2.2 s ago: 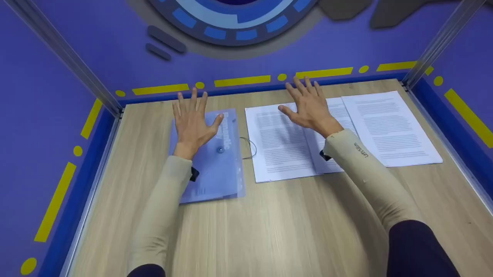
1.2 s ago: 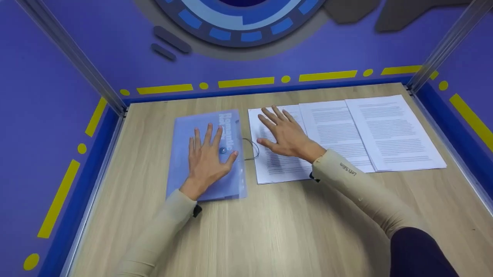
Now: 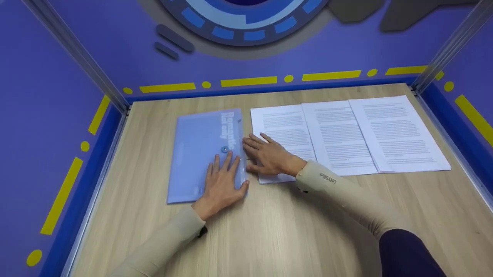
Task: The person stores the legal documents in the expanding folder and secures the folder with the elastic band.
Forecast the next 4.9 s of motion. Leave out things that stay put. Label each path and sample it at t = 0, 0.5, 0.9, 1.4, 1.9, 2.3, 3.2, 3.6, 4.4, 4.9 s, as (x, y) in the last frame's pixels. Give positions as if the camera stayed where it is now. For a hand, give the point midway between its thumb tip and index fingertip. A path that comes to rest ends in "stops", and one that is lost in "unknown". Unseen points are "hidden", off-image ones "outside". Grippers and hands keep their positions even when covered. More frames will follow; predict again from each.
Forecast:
left hand: (247, 171) (244, 171) (243, 171) (236, 166) (229, 163) (223, 163) (208, 161) (200, 159) stops

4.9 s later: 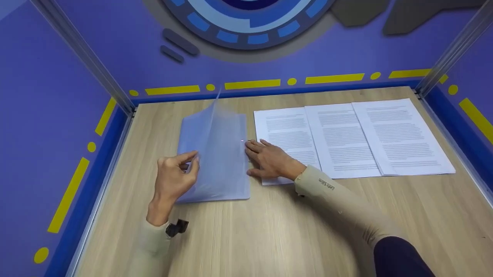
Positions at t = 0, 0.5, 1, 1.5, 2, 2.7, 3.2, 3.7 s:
right hand: (249, 163) (251, 161) (265, 150) (285, 141) (312, 130) (358, 117) (392, 120) (423, 135)

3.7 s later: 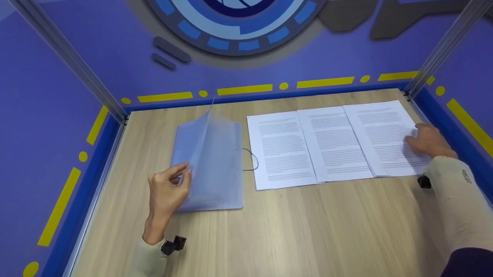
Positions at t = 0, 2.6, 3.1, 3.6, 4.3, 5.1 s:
stack of printed white documents: (392, 137) hidden hidden (382, 131) (365, 126) (346, 118)

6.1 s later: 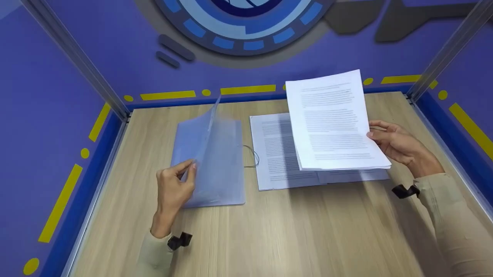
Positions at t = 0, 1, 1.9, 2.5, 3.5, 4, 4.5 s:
stack of printed white documents: (332, 123) (297, 133) (264, 134) (248, 137) (235, 140) (229, 142) (223, 143)
right hand: (367, 133) (331, 137) (299, 137) (284, 137) (268, 138) (259, 138) (250, 140)

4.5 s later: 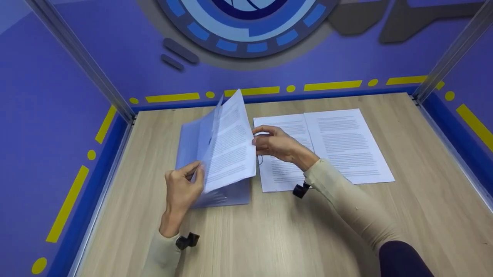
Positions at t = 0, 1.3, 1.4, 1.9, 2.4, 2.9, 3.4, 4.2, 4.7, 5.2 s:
stack of printed white documents: (226, 145) (220, 148) (219, 149) (217, 149) (215, 149) (213, 151) (211, 153) stops
right hand: (253, 142) (239, 148) (238, 148) (234, 146) (229, 147) (226, 151) (224, 153) (235, 147) (249, 143) (273, 136)

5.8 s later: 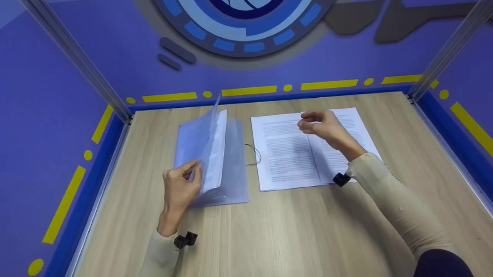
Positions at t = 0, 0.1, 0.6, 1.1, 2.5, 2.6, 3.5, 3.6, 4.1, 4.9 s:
right hand: (302, 124) (305, 124) (323, 125) (337, 125) (365, 142) (365, 143) (368, 146) (369, 147) (371, 146) (376, 146)

